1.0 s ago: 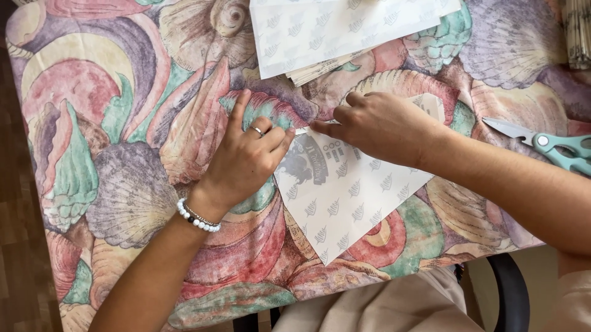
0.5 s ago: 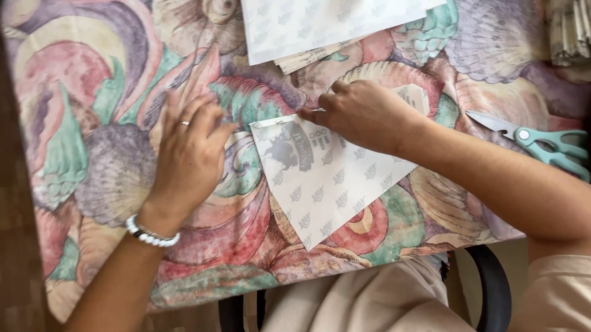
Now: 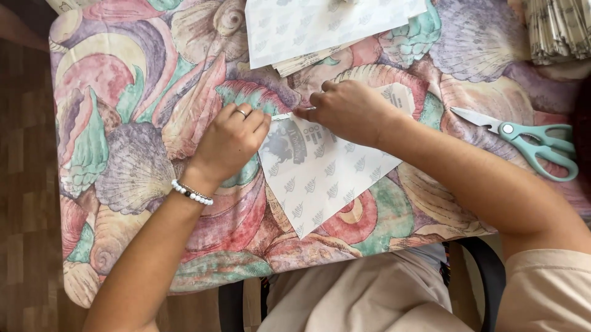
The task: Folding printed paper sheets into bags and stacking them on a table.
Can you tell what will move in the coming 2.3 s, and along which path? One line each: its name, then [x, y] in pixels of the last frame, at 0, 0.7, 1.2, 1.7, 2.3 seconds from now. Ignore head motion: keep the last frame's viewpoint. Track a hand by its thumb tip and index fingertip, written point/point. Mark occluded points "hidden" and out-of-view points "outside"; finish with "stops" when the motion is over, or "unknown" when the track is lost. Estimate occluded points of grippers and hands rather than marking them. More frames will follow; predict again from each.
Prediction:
left hand: [266, 120]/[266, 121] [263, 122]/[261, 127] [256, 127]/[260, 122] [242, 144]/[261, 124] [234, 126]/[237, 107]
right hand: [330, 116]/[305, 115] [330, 120]/[291, 118] [331, 120]/[290, 118] [332, 122]/[293, 119] [329, 119]/[279, 113]

